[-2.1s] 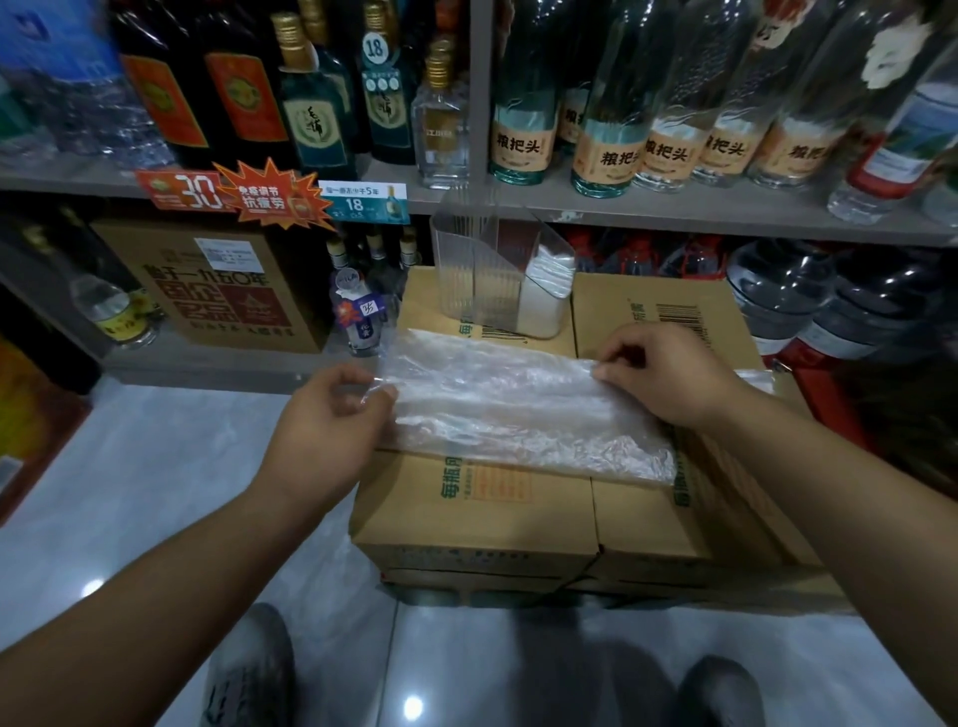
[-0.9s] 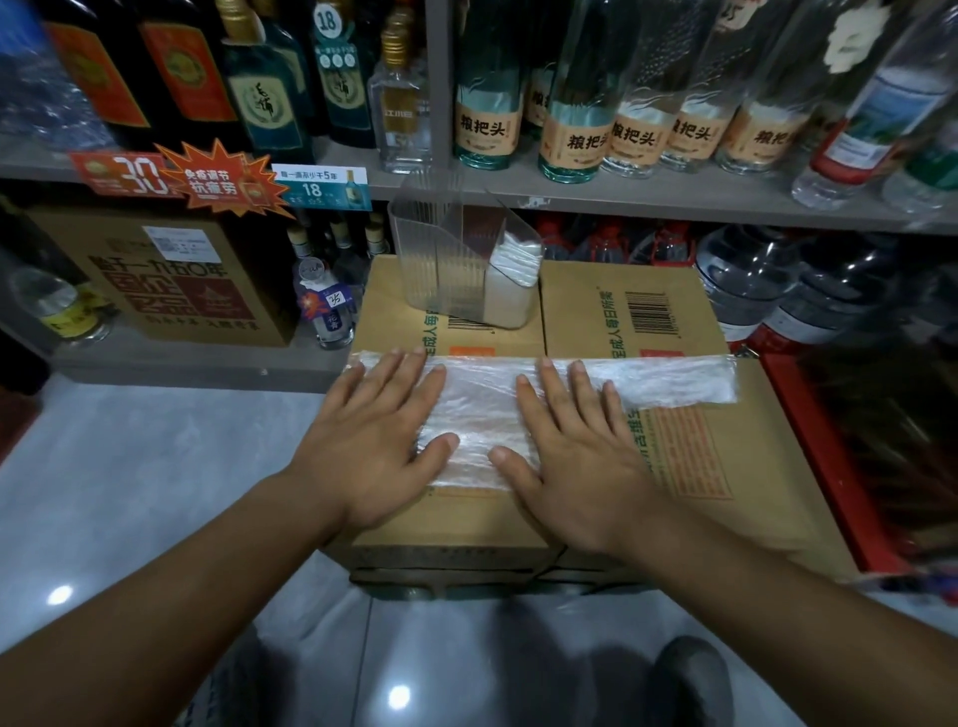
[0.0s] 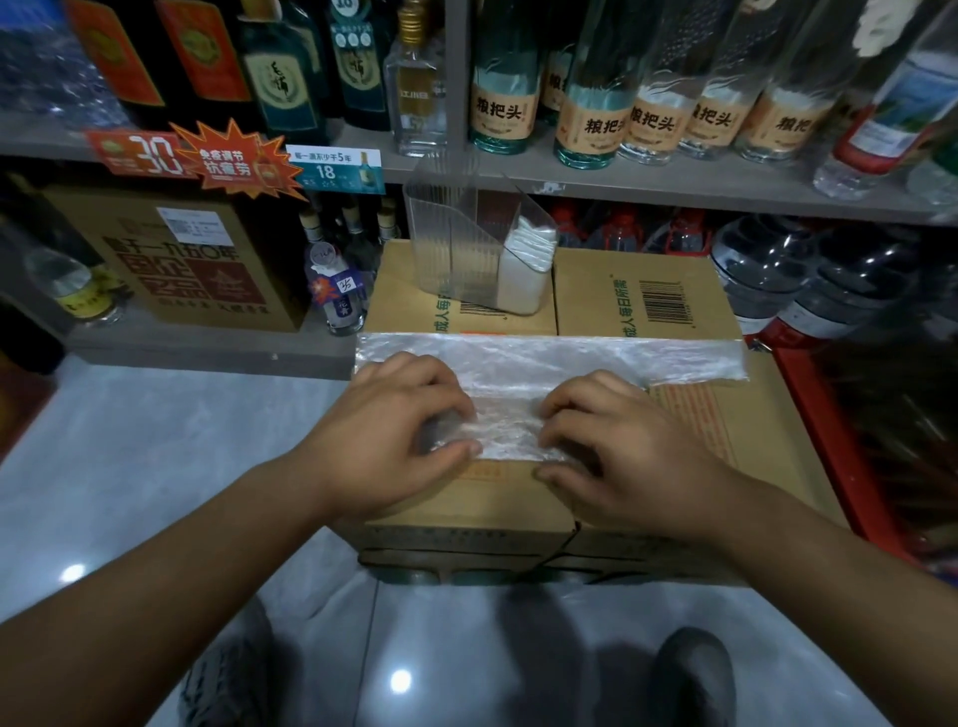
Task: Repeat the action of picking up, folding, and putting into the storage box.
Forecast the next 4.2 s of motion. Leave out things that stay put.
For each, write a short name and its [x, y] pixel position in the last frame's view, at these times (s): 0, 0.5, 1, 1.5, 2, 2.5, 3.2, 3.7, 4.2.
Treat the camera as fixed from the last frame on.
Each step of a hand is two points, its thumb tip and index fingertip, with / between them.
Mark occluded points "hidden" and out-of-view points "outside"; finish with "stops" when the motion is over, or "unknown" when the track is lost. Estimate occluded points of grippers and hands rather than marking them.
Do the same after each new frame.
translucent white plastic bag: [516, 390] [530, 374] [541, 358] [545, 361] [546, 358] [536, 362] [541, 402] [516, 423] [504, 398]
left hand: [480, 445]/[474, 419] [425, 412]/[443, 396] [388, 343]/[368, 348] [462, 376]/[458, 321] [455, 372]/[446, 315] [456, 376]/[443, 317] [421, 505]/[416, 399] [391, 549]/[404, 495] [445, 484]/[422, 346]
right hand: [538, 473]/[545, 447] [557, 444]/[566, 405] [612, 331]/[614, 348] [603, 330]/[608, 339] [613, 330]/[618, 321] [511, 394]/[528, 331] [531, 436]/[544, 370] [458, 556]/[459, 488] [510, 428]/[508, 435]

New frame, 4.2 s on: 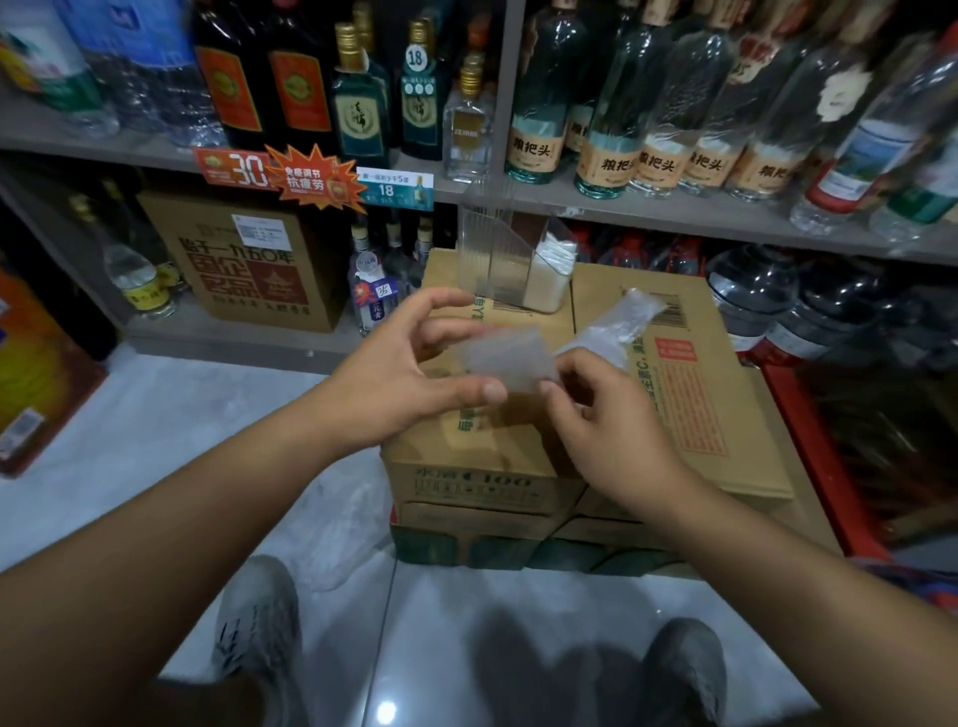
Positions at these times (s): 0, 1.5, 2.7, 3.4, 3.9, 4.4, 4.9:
translucent white plastic bag: [542, 352] [549, 394] [533, 386] [533, 399] [528, 405] [544, 386] [535, 380]
left hand: [505, 397]/[482, 311] [522, 393]/[506, 392] [517, 420]/[490, 355] [488, 456]/[494, 410] [480, 462]/[491, 444] [534, 434]/[532, 376] [518, 380]/[512, 372]
right hand: [542, 383]/[540, 388] [586, 338]/[595, 343] [544, 412]/[538, 357] [565, 387]/[563, 352] [535, 511]/[527, 434] [556, 409]/[546, 404] [559, 352]/[565, 337]

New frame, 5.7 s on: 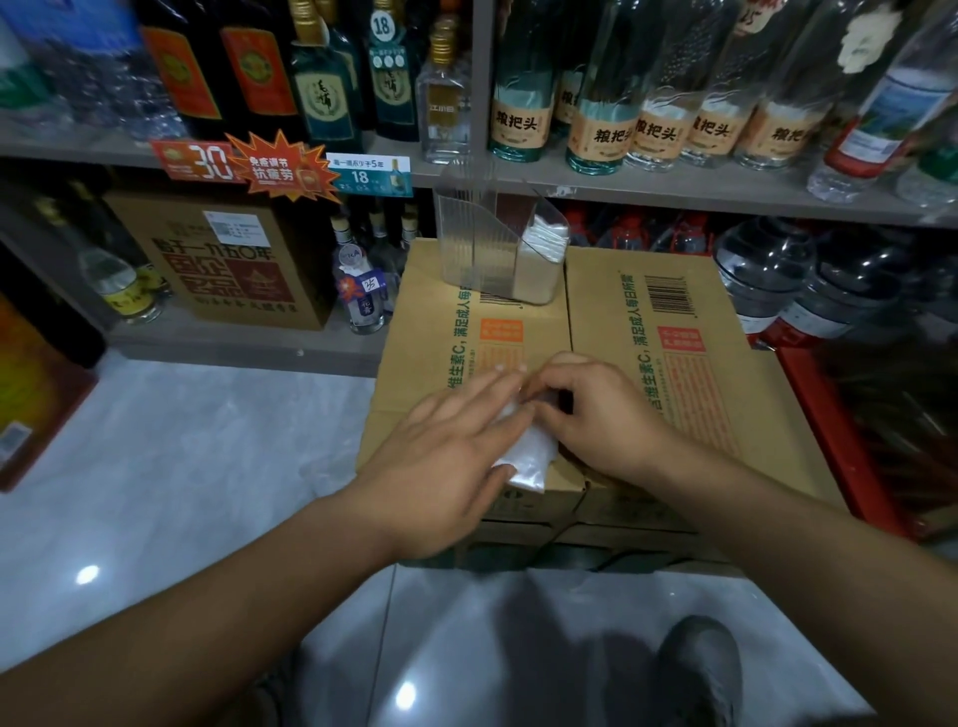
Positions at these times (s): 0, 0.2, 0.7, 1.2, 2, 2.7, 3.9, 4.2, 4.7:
translucent white plastic bag: [524, 447] [516, 439] [515, 439] [517, 438] [521, 404] [523, 450] [487, 372] [524, 216] [500, 217]
left hand: [513, 463]/[533, 393] [505, 477]/[513, 402] [507, 480]/[510, 402] [499, 479]/[515, 432] [504, 398]/[501, 386] [509, 465]/[518, 421] [483, 394]/[488, 389] [454, 306]/[421, 267] [476, 234]/[453, 166]
right hand: [528, 407]/[515, 402] [529, 417]/[514, 378] [535, 451]/[521, 386] [529, 516]/[527, 466] [545, 384]/[535, 376] [537, 509]/[531, 450] [489, 374]/[481, 355] [529, 202]/[528, 184] [511, 190]/[500, 183]

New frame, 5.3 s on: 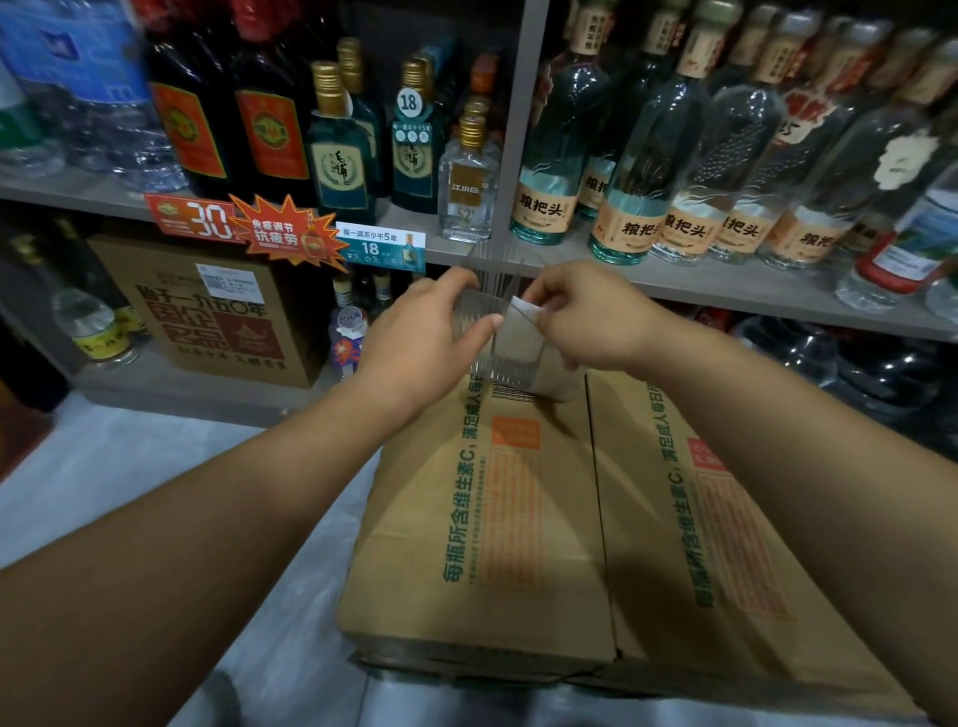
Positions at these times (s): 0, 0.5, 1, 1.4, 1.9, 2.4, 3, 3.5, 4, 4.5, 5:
translucent white plastic bag: [519, 330] [510, 348] [518, 342] stops
translucent white plastic bag: [295, 593] [295, 593] [295, 593] [295, 593] [288, 598] [215, 629] [195, 536] [571, 497] [569, 496] [572, 498] [593, 540]
left hand: [497, 312]/[475, 276] [495, 311]/[472, 266] [324, 370]/[314, 368] [156, 660]/[158, 664] [273, 664]/[259, 640] [181, 629]/[162, 674] [98, 605]/[125, 595] [491, 496]/[488, 517] [457, 464]/[442, 486] [530, 513]/[493, 392] [607, 512]/[606, 520]
right hand: [539, 315]/[524, 311] [520, 343]/[512, 336] [427, 425]/[425, 430] [262, 726]/[268, 686] [305, 645]/[331, 594] [248, 626]/[257, 625] [213, 598]/[235, 620] [649, 563]/[674, 483] [678, 565]/[690, 546] [654, 549]/[673, 554] [667, 548]/[675, 480]

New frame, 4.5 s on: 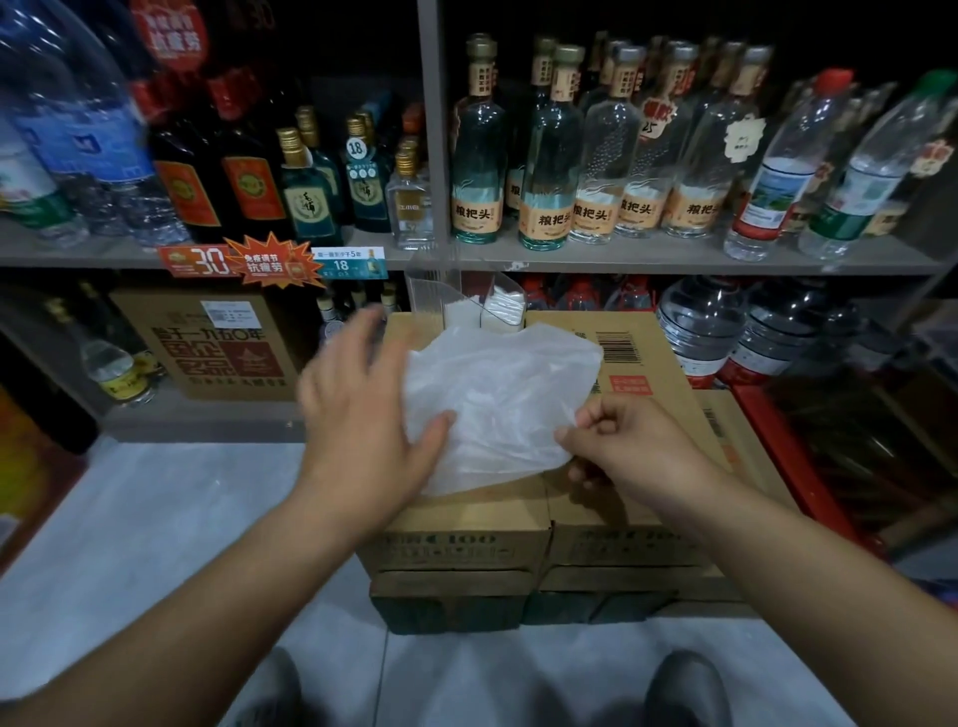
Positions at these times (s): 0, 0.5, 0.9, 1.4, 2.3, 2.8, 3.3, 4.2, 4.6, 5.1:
translucent white plastic bag: [491, 402] [490, 409] [470, 407] [448, 429] [478, 407] [500, 394] [502, 385] [528, 383] [502, 416] [495, 414]
left hand: [457, 409]/[423, 332] [489, 383]/[491, 389] [458, 357]/[459, 299] [436, 337]/[436, 333] [370, 334]/[371, 330] [388, 357]/[378, 356] [409, 371]/[408, 376] [422, 377]/[422, 396] [360, 391]/[357, 413] [355, 431]/[342, 455]
right hand: [557, 432]/[571, 434] [529, 399]/[538, 363] [490, 421]/[517, 367] [502, 409]/[523, 359] [614, 326]/[596, 333] [641, 289]/[632, 286] [604, 273]/[620, 240] [544, 520]/[554, 474] [594, 551]/[576, 519] [659, 487]/[662, 479]

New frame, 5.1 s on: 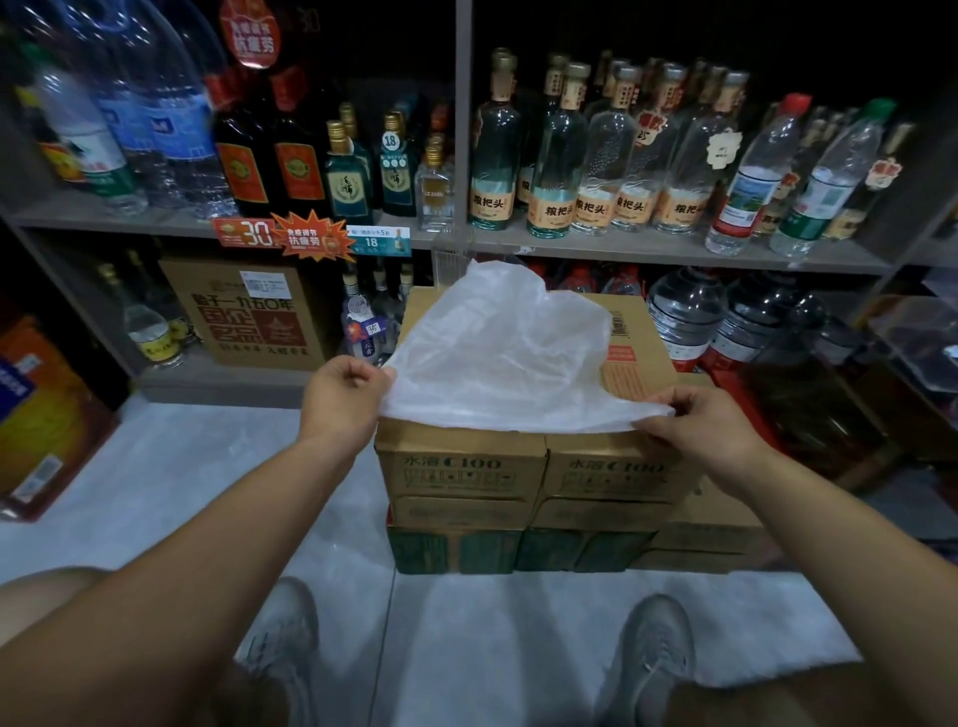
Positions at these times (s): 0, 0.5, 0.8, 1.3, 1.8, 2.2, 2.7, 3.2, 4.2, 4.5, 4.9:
translucent white plastic bag: [506, 357] [487, 358] [484, 361] [491, 359] [486, 359] [484, 361] [482, 371] [488, 398] [497, 392] [507, 410] [497, 395]
left hand: [392, 365]/[382, 383] [370, 384]/[371, 394] [371, 395]/[368, 400] [382, 380]/[384, 389] [386, 399]/[378, 404] [417, 288]/[411, 297] [392, 304]/[404, 310] [402, 325]/[398, 329] [445, 329]/[429, 314] [459, 360]/[439, 325] [462, 370]/[453, 362]
right hand: [635, 421]/[638, 415] [635, 426]/[635, 409] [636, 414]/[635, 406] [640, 400]/[643, 403] [661, 401]/[656, 403] [567, 345]/[569, 327] [594, 332]/[596, 332] [605, 330]/[605, 340] [565, 315]/[573, 305] [583, 346]/[592, 329] [525, 375]/[529, 349]

